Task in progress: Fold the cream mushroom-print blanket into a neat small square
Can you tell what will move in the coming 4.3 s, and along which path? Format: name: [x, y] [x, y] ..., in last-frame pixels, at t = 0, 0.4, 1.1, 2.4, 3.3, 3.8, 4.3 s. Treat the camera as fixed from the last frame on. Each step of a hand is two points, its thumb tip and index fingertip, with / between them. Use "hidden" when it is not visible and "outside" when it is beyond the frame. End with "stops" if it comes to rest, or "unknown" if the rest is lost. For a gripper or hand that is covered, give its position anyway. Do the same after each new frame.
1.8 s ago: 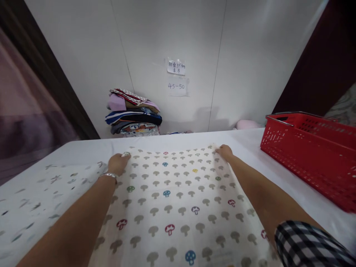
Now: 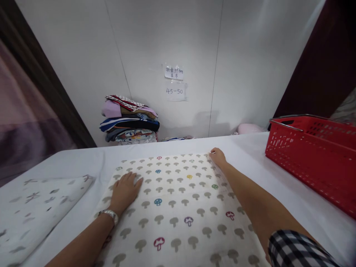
cream mushroom-print blanket: [174, 202] [174, 202] [174, 203] [176, 204] [171, 208] [165, 217] [167, 225]
left hand: [140, 180]/[135, 175] [137, 180]/[133, 174] [137, 180]/[133, 174] [141, 166]/[136, 163] [118, 221]/[117, 203] outside/[99, 261] outside
right hand: [211, 154]/[211, 153] [214, 153]/[213, 151] [207, 159]/[208, 153] [199, 165]/[201, 159] [218, 193]/[219, 180] [253, 233]/[244, 213] [292, 250]/[278, 232]

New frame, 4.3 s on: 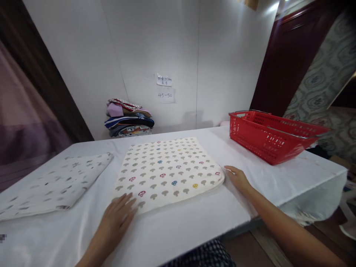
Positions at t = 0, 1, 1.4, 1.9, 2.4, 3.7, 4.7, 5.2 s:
left hand: [133, 211]/[136, 200] [166, 209]/[169, 194] stops
right hand: [227, 170]/[223, 167] [205, 155]/[207, 155] [206, 154]/[206, 153] [205, 154]/[204, 155] [205, 156]/[203, 156] [207, 154]/[205, 154] [205, 155]/[204, 157] unknown

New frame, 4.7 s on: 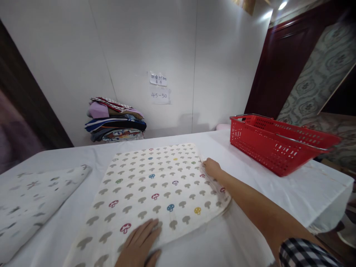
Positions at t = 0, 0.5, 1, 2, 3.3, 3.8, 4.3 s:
left hand: [159, 253]/[163, 229] [159, 253]/[163, 230] [159, 253]/[163, 230] [160, 253]/[162, 232] [125, 214]/[131, 196] unknown

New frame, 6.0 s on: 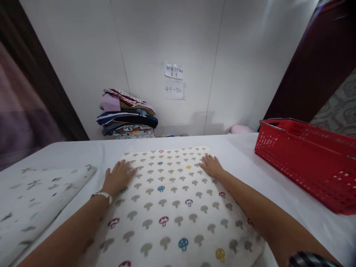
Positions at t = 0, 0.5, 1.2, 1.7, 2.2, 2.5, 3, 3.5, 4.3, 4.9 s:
cream mushroom-print blanket: [172, 193] [169, 202] [173, 216] [173, 211] [173, 216] [175, 220] [174, 216] stops
left hand: [134, 171]/[130, 164] [116, 262]/[124, 232] outside outside outside outside outside outside outside outside
right hand: [200, 165]/[202, 159] [249, 244]/[239, 217] [263, 266]/[244, 250] [259, 251]/[240, 240] outside/[237, 266] outside outside outside outside outside

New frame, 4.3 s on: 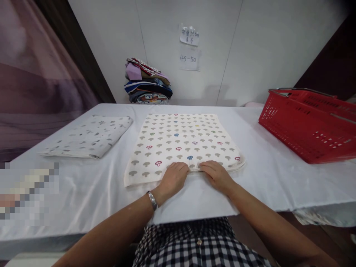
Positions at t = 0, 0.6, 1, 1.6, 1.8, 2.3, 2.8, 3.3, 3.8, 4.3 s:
left hand: [188, 171]/[189, 174] [188, 173]/[188, 175] [189, 173]/[191, 171] [190, 173]/[189, 173] [190, 173]/[189, 173] [166, 174]/[170, 172] [124, 189]/[127, 181] [119, 193]/[127, 187] [118, 192]/[128, 188] [119, 188]/[130, 177]
right hand: [206, 172]/[198, 169] [203, 172]/[198, 171] [203, 171]/[197, 169] [202, 171]/[198, 171] [199, 171]/[195, 171] [199, 174]/[193, 173] [197, 175]/[192, 175] [198, 175]/[191, 176] [214, 175]/[204, 172] [240, 172]/[230, 165]

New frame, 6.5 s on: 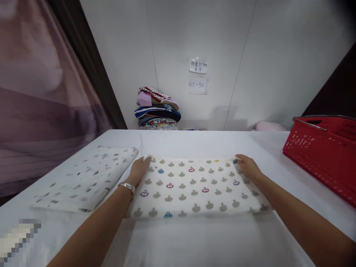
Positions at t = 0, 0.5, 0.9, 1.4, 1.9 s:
left hand: [150, 160]/[150, 163] [152, 163]/[151, 166] [165, 160]/[166, 154] [185, 160]/[183, 162] [189, 162]/[188, 160]
right hand: [238, 161]/[234, 157] [237, 163]/[234, 162] [228, 165]/[223, 161] [213, 160]/[212, 162] [212, 160]/[212, 162]

